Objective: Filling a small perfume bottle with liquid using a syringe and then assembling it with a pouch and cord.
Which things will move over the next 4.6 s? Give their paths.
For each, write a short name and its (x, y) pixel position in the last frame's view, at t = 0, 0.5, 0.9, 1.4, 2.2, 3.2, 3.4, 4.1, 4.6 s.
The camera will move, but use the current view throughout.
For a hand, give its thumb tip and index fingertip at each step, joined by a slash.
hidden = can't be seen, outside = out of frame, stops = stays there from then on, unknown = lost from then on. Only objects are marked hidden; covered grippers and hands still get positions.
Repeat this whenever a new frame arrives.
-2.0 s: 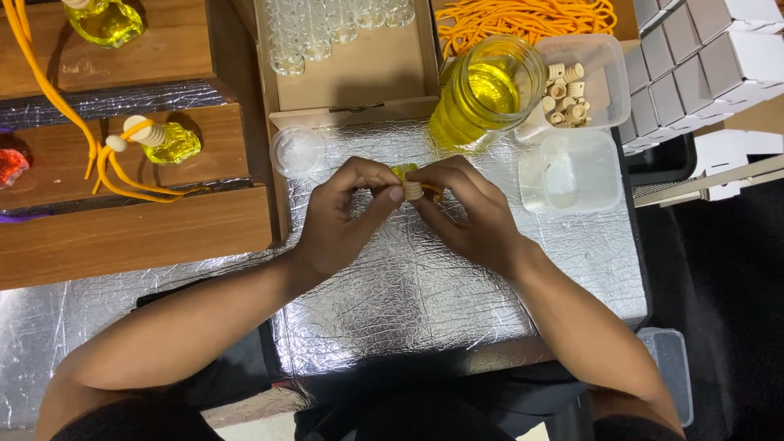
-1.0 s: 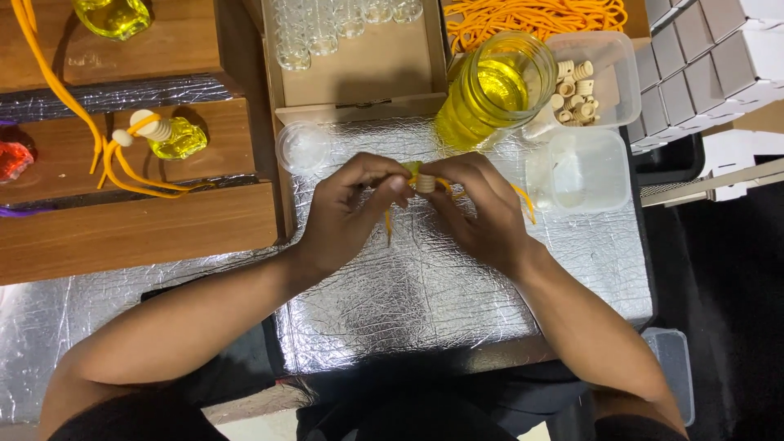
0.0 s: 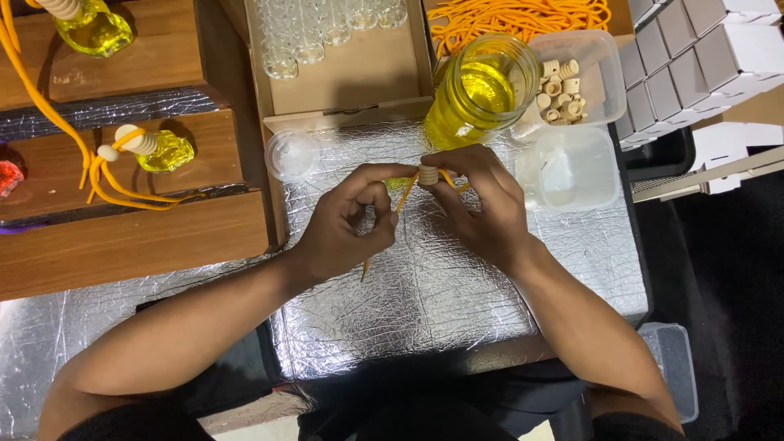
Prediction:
ribbed wooden bottle cap: (429, 175) (414, 185) (420, 180) (422, 180) (406, 210) (457, 166) (439, 178) (409, 189) (412, 182)
orange cord: (408, 191) (391, 220) (389, 226) (399, 199) (392, 240) (429, 200) (412, 205) (385, 230) (381, 237)
left hand: (398, 218)/(410, 168) (394, 195)/(400, 174) (393, 196)/(406, 175) (394, 203)/(406, 172) (396, 210)/(393, 197) (421, 271)/(462, 278) (422, 291)/(455, 283) (394, 182)/(400, 195) (389, 187)/(399, 179)
right hand: (430, 175)/(428, 155) (417, 187)/(410, 168) (424, 180)/(420, 160) (425, 182)/(422, 162) (406, 218)/(404, 199) (455, 178)/(460, 148) (436, 187)/(435, 160) (405, 203)/(405, 177) (409, 194)/(409, 169)

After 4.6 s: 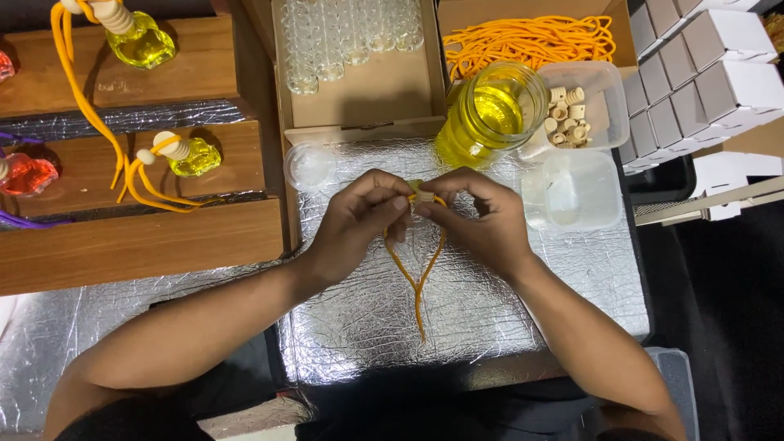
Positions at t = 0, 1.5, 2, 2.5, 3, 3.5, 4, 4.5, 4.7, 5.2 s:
ribbed wooden bottle cap: (424, 197) (417, 218) (418, 219) (421, 210) (423, 206) (424, 199) (426, 197) (412, 224) (417, 221) (435, 200)
orange cord: (392, 249) (383, 234) (402, 245) (401, 234) (390, 240) (388, 240) (389, 241) (393, 248) (404, 247) (426, 232)
left hand: (402, 202)/(412, 194) (396, 198)/(406, 203) (417, 216)/(414, 211) (413, 207)/(416, 208) (403, 204)/(412, 198) (404, 203)/(412, 196) (402, 203)/(415, 193) (407, 215)/(405, 215) (415, 218)/(411, 216) (431, 239)/(437, 225)
right hand: (420, 209)/(422, 185) (415, 230)/(422, 209) (413, 230)/(419, 213) (417, 219)/(421, 202) (421, 214)/(425, 197) (423, 207)/(427, 191) (426, 205)/(429, 187) (413, 227)/(417, 220) (417, 228)/(422, 213) (438, 202)/(445, 185)

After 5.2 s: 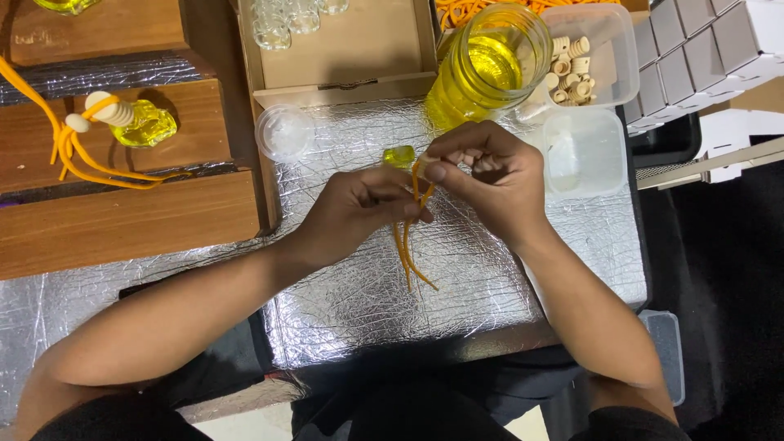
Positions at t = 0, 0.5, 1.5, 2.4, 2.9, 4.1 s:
ribbed wooden bottle cap: (426, 165) (439, 161) (446, 158) (445, 155) (439, 159) (411, 171)
orange cord: (418, 201) (427, 214) (432, 221) (432, 221) (428, 219) (396, 219)
left hand: (423, 209)/(429, 194) (428, 242)/(439, 243) (436, 316)/(424, 313) (432, 308)/(419, 311) (424, 309)/(412, 317) (400, 181)/(401, 162)
right hand: (430, 167)/(438, 148) (442, 155)/(448, 140) (449, 149)/(457, 135) (450, 149)/(456, 138) (445, 147)/(447, 139) (419, 162)/(422, 154)

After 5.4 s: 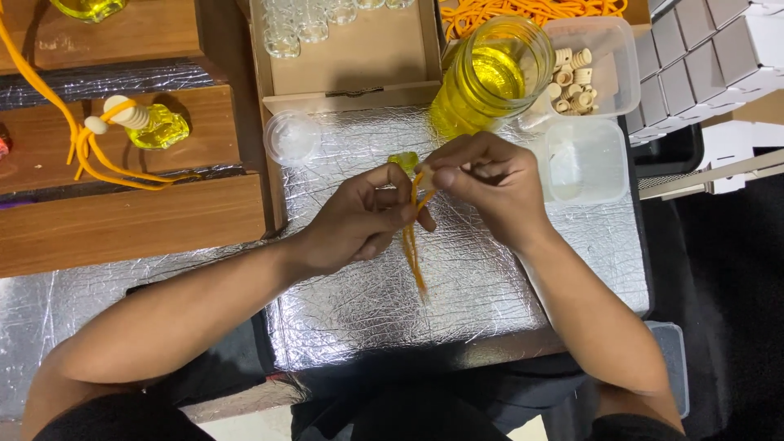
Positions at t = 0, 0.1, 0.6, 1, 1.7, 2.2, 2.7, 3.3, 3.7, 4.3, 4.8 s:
ribbed wooden bottle cap: (428, 178) (433, 172) (445, 155) (446, 156) (440, 169) (442, 166) (439, 164) (429, 164) stops
orange cord: (410, 227) (416, 209) (431, 221) (432, 224) (430, 228) (422, 216) (421, 213) (451, 223) (453, 216) stops
small bottle of yellow perfume: (403, 162) (403, 162) (403, 162) (403, 162) (403, 162) (403, 162) (402, 162) (433, 216) (423, 191) (414, 182) (416, 182)
left hand: (419, 206)/(411, 205) (422, 213)/(413, 205) (436, 264)/(434, 272) (428, 294)/(422, 306) (426, 302)/(418, 312) (421, 256)/(420, 262) (393, 171)/(398, 149) (430, 231)/(435, 196) (420, 201)/(428, 177) (397, 177)/(420, 167) (413, 192)/(424, 163)
right hand: (431, 175)/(433, 165) (439, 168)/(441, 158) (446, 150)/(454, 139) (448, 148)/(456, 134) (440, 161)/(441, 150) (445, 159)/(446, 147) (442, 161)/(446, 146) (435, 161)/(439, 147) (433, 162)/(434, 147) (430, 161)/(430, 145) (425, 163)/(429, 145)

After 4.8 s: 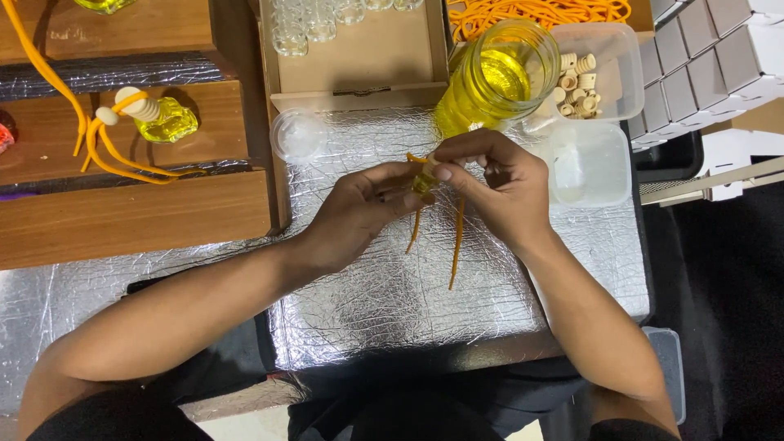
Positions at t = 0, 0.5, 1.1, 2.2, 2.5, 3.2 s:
left hand: (419, 193)/(430, 165) (403, 180)/(417, 165) (420, 195)/(424, 171) (411, 188)/(412, 180) (418, 208)/(413, 188) (407, 183)/(429, 176)

